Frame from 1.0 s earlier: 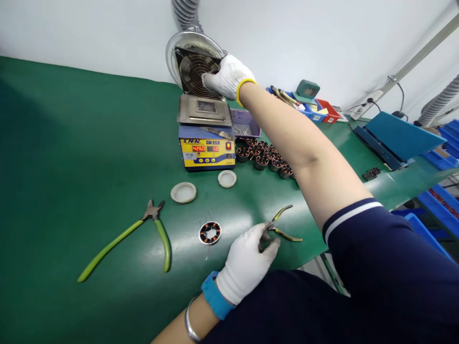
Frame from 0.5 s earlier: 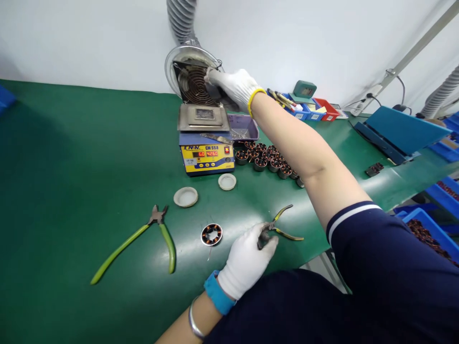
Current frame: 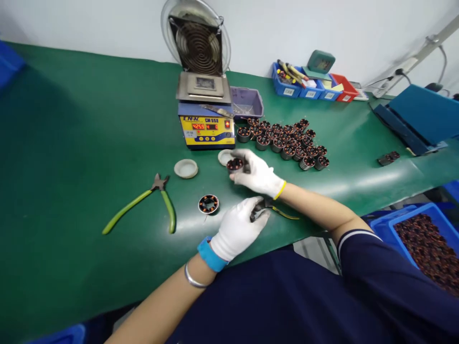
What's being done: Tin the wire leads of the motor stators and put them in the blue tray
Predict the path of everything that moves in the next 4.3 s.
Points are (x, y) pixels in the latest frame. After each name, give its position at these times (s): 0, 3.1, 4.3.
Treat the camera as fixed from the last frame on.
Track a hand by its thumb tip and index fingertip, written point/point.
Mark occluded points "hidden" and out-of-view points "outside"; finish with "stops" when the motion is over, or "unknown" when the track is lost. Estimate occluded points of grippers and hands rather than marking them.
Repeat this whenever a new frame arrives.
left hand: (264, 212)/(263, 204) (236, 185)/(243, 201) (225, 182)/(227, 197)
right hand: (228, 182)/(228, 161) (259, 201)/(253, 198) (241, 197)/(246, 197)

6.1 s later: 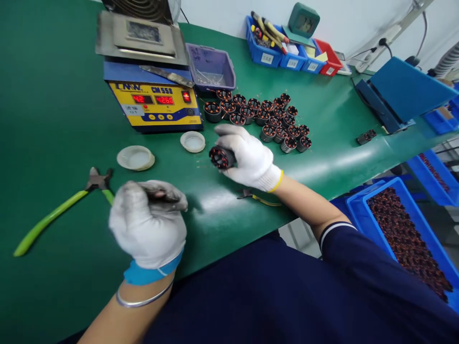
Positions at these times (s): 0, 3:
copper-wound motor stator: (222, 158) (203, 125)
left hand: (143, 182)/(165, 195) (204, 181)/(212, 185)
right hand: (221, 162)/(214, 142) (194, 114)/(188, 124)

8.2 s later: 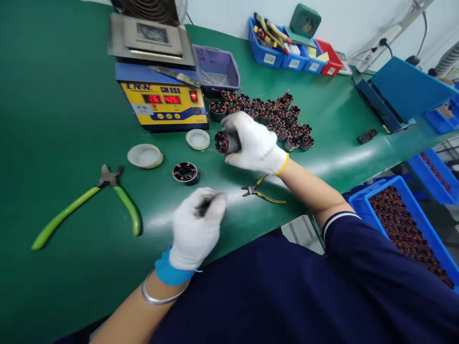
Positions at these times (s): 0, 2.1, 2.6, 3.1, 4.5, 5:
copper-wound motor stator: (227, 142) outside outside (213, 162) (205, 169) (205, 169)
left hand: (220, 194)/(219, 204) (234, 194)/(235, 190) (230, 189)/(231, 188) (245, 203)/(244, 197) (215, 177)/(235, 203) (222, 181)/(235, 203)
right hand: (231, 156)/(225, 129) outside outside/(170, 10) (212, 172)/(204, 155) (237, 201)/(226, 190) (238, 194)/(232, 185)

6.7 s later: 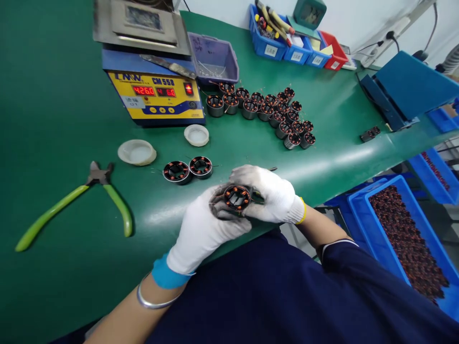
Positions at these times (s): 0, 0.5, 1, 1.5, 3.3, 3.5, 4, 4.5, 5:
copper-wound motor stator: (237, 199) (240, 200) (242, 193) (239, 160) hidden outside outside (200, 78) (228, 155)
left hand: (254, 220)/(240, 192) (227, 198)/(226, 199) (222, 194)/(220, 205) (195, 188)/(198, 197) (226, 188)/(227, 194) (229, 191)/(230, 198) (225, 187)/(226, 194) (219, 189)/(210, 178) (224, 189)/(203, 168)
right hand: (237, 209)/(227, 186) (248, 201)/(232, 185) (242, 198)/(232, 178) (239, 170)/(230, 144) unknown

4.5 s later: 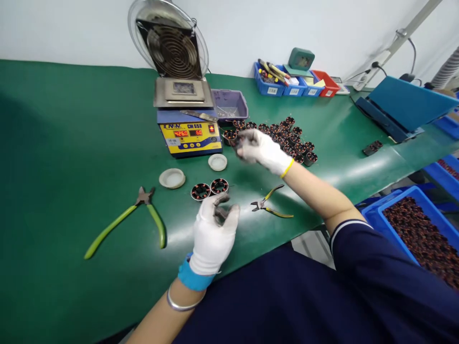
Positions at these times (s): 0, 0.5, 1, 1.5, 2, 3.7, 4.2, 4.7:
copper-wound motor stator: (201, 192) (201, 192) (191, 205) (193, 197) (195, 187) hidden (141, 263) hidden
copper-wound motor stator: (219, 186) (219, 186) (219, 186) (215, 185) (218, 190) hidden (164, 276) outside
copper-wound motor stator: (220, 123) (241, 177) (233, 180) (233, 179) (238, 176) hidden hidden (244, 183)
left hand: (235, 205)/(227, 196) (238, 206)/(221, 188) (220, 210)/(196, 189) (239, 203)/(219, 184) (230, 200)/(218, 186) unknown

